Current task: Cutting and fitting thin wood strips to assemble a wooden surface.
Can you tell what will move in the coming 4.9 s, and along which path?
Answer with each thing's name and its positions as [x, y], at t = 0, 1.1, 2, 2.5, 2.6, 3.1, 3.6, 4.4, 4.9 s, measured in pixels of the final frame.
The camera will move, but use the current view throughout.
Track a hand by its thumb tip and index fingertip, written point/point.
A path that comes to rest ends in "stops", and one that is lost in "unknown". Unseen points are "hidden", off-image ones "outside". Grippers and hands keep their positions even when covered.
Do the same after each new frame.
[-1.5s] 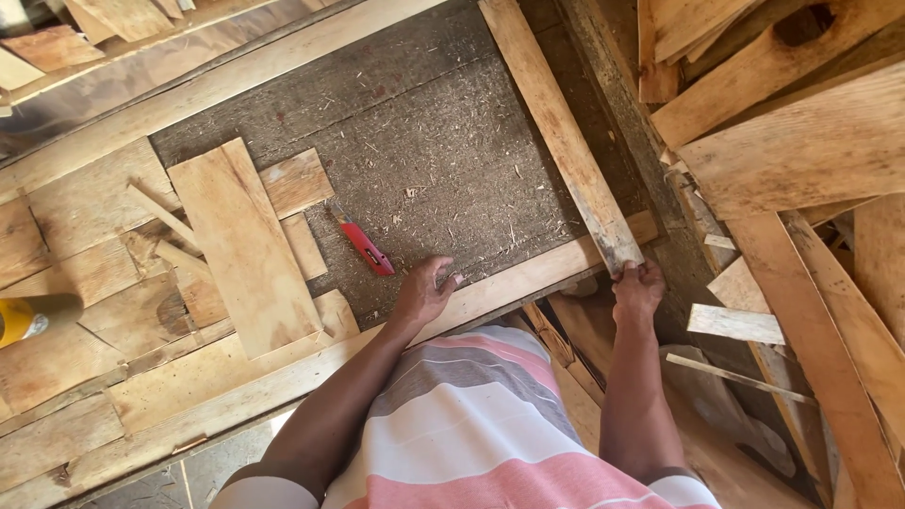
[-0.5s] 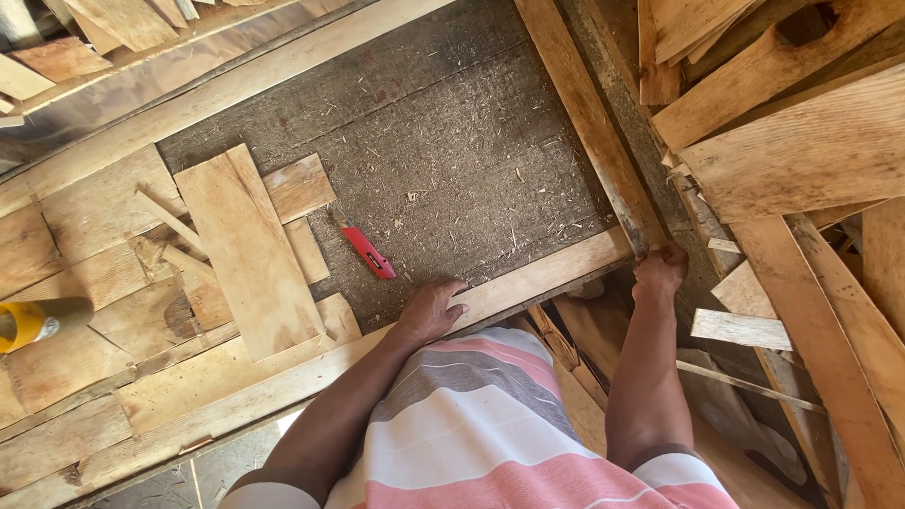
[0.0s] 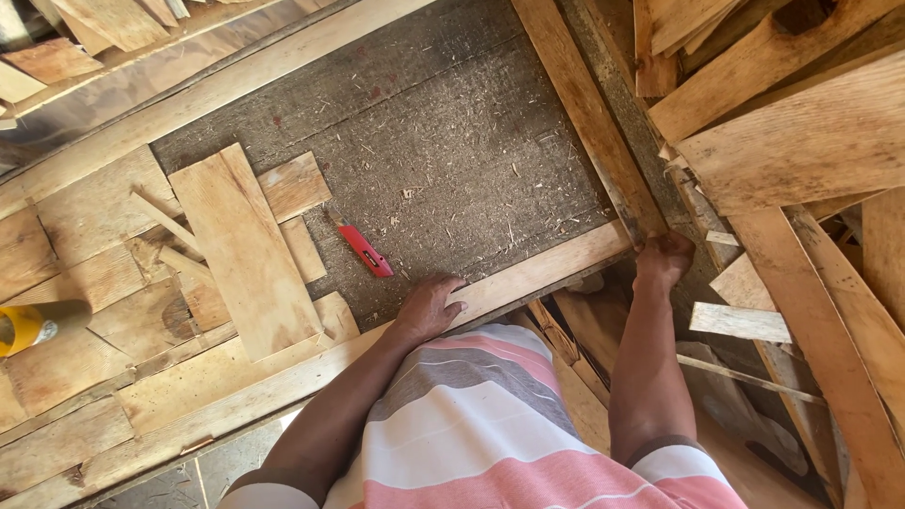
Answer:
long narrow wood strip: [581, 105] [571, 102] [567, 101] [586, 107] [589, 111] [574, 62] stops
red utility knife: [362, 249] [362, 249] [362, 249] [362, 249] [362, 249] [362, 249] [329, 194] [618, 186] [635, 190]
left hand: [465, 306]/[462, 283] [464, 305]/[461, 282] [463, 305]/[459, 281] [435, 286]/[427, 269] [396, 277]/[390, 271] [297, 320]/[292, 315] [297, 306]/[293, 300] [522, 210]/[539, 187] [538, 190]/[572, 170]
right hand: [651, 235]/[666, 233] [617, 238]/[657, 222] [607, 235]/[649, 219] [623, 238]/[663, 221] [620, 241]/[668, 221] [461, 233]/[460, 225] [349, 212]/[360, 203] [589, 196]/[618, 191] [599, 198]/[631, 187]

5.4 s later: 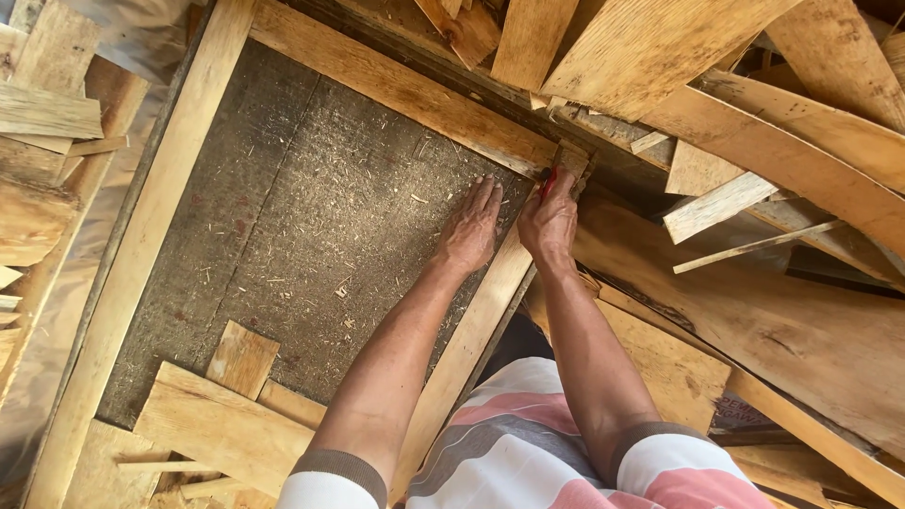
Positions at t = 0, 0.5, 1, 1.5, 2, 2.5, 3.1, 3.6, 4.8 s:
long narrow wood strip: [414, 93] [414, 93] [401, 112] [399, 120] [340, 290] [331, 365] stops
red utility knife: [549, 184] [544, 183] [547, 198] [559, 213] [451, 244] [385, 278] [394, 280] [398, 284] [418, 292]
left hand: [493, 225]/[495, 184] [488, 220]/[490, 181] [451, 160]/[442, 158] [471, 175]/[467, 174] [413, 279]/[409, 279] [393, 318]/[388, 321] [425, 297]/[416, 267] [435, 297]/[416, 266] [426, 305]/[424, 268]
right hand: [543, 196]/[564, 166] [541, 197]/[560, 163] [542, 214]/[556, 174] [556, 223]/[569, 192] [486, 259]/[472, 221] [435, 279]/[404, 246] [440, 277]/[421, 247] [443, 277]/[426, 252] [479, 292]/[450, 266]

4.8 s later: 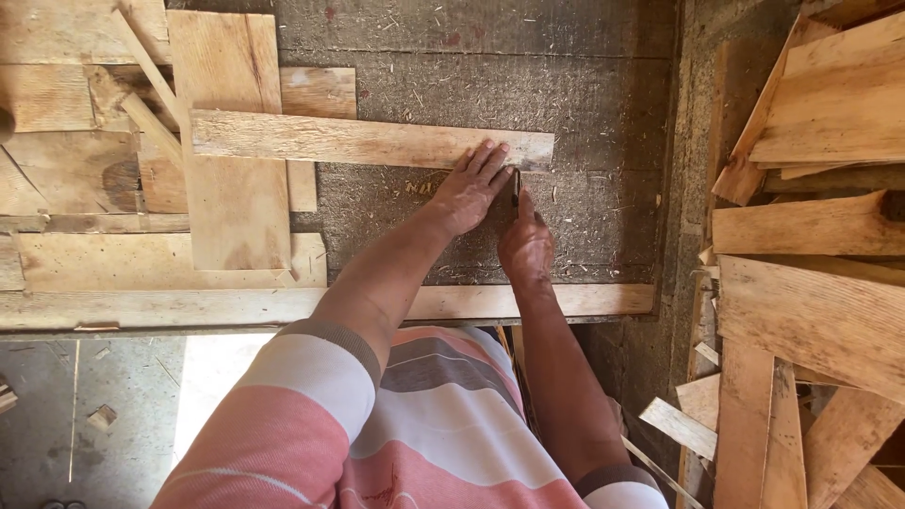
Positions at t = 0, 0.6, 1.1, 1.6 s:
red utility knife: [516, 191] [519, 165] stops
right hand: [520, 231]/[526, 190] [526, 188]/[534, 157] stops

